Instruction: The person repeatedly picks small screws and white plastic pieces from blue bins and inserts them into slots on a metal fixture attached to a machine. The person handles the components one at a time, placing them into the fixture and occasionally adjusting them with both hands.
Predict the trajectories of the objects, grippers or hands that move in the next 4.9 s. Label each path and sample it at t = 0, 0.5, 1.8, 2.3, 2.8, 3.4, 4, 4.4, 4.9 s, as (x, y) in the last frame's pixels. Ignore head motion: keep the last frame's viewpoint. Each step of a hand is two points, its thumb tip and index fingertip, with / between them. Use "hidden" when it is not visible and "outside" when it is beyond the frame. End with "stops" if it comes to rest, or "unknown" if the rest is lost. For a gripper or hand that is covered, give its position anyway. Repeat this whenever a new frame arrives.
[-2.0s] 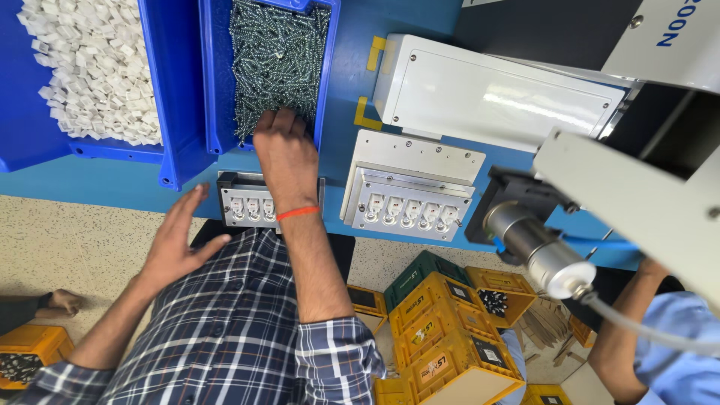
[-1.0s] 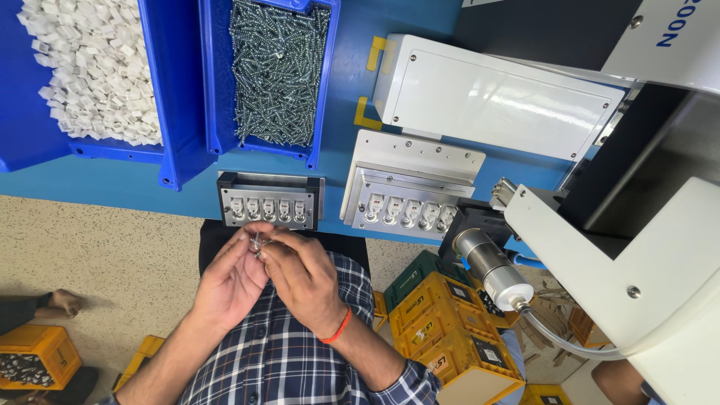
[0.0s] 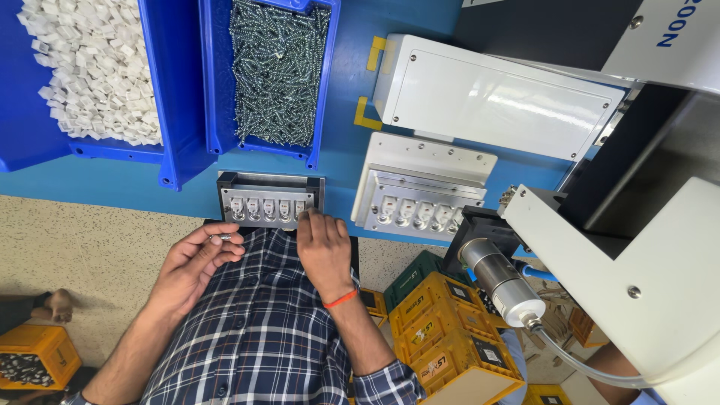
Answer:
bunch of small metal screws: (223, 237) (240, 241) hidden (228, 254) (232, 247) (235, 240) (229, 243) (215, 232) (196, 225)
left hand: (217, 239)/(235, 228) (231, 249)/(246, 230) (240, 267)/(243, 274) (225, 253)/(234, 254) (232, 250)/(244, 246) (234, 249)/(242, 243) (231, 252)/(234, 247) (210, 233)/(217, 226) (199, 227)/(201, 225)
right hand: (307, 224)/(308, 217) (249, 257)/(248, 242) (255, 252)/(250, 250) (232, 268)/(239, 252) (236, 259)/(241, 249) (248, 245)/(252, 241) (244, 262)/(240, 245) (237, 261)/(240, 252) (269, 230)/(272, 221)

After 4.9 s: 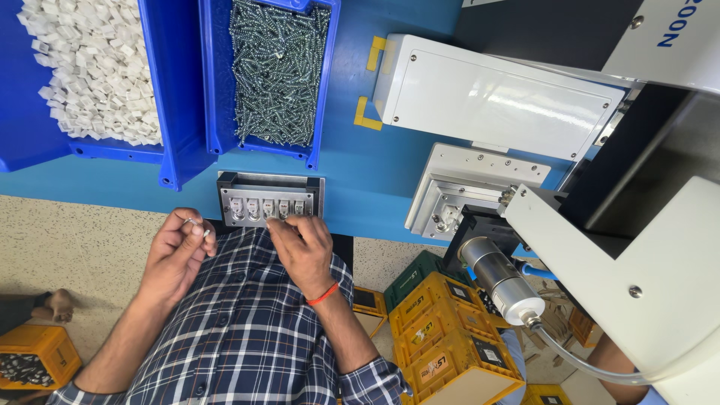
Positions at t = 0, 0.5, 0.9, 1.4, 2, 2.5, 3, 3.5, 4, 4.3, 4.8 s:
bunch of small metal screws: (196, 225) (221, 232) (242, 232) (237, 227) (220, 227) (196, 234) (209, 233) (202, 234) hidden hidden hidden
left hand: (198, 227)/(200, 225) (220, 233)/(223, 229) (243, 239)/(246, 234) (233, 231)/(240, 225) (219, 235)/(233, 218) (188, 235)/(204, 214) (208, 245)/(221, 225) (189, 228)/(199, 227) (182, 229)/(178, 221) (221, 217)/(236, 196) (129, 99)/(104, 56)
right hand: (269, 230)/(271, 221) (247, 241)/(249, 225) (252, 257)/(255, 250) (284, 220)/(284, 210) (251, 233)/(251, 224) (232, 233)/(226, 217) (215, 244)/(216, 237) (215, 254)/(220, 247) (238, 221)/(237, 215) (236, 223)/(238, 222) (250, 242)/(252, 236)

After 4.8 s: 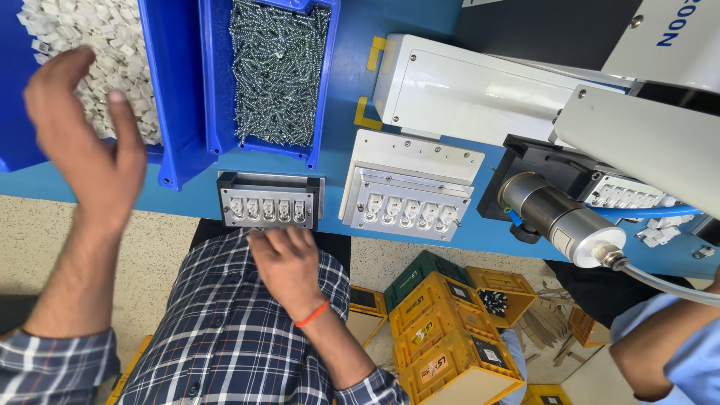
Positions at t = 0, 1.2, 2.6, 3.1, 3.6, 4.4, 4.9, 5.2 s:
handful of white plastic pieces: hidden (96, 103) (192, 262) (191, 239) (201, 237) (211, 228) (231, 230) (228, 229)
small white plastic piece: hidden hidden hidden (262, 260) (300, 208) stops
left hand: (131, 98)/(105, 55) (74, 84)/(107, 73) (179, 245)/(218, 227) (185, 225)/(209, 229) (195, 227)/(208, 228) (209, 228)/(221, 227) (245, 236)/(254, 235) (225, 219)/(248, 215)
right hand: (251, 242)/(253, 235) (225, 252)/(234, 234) (199, 275)/(200, 257) (267, 262)/(266, 256) (299, 216)/(299, 209) (296, 211)/(296, 203) (253, 244)/(248, 233) (289, 218)/(288, 211)

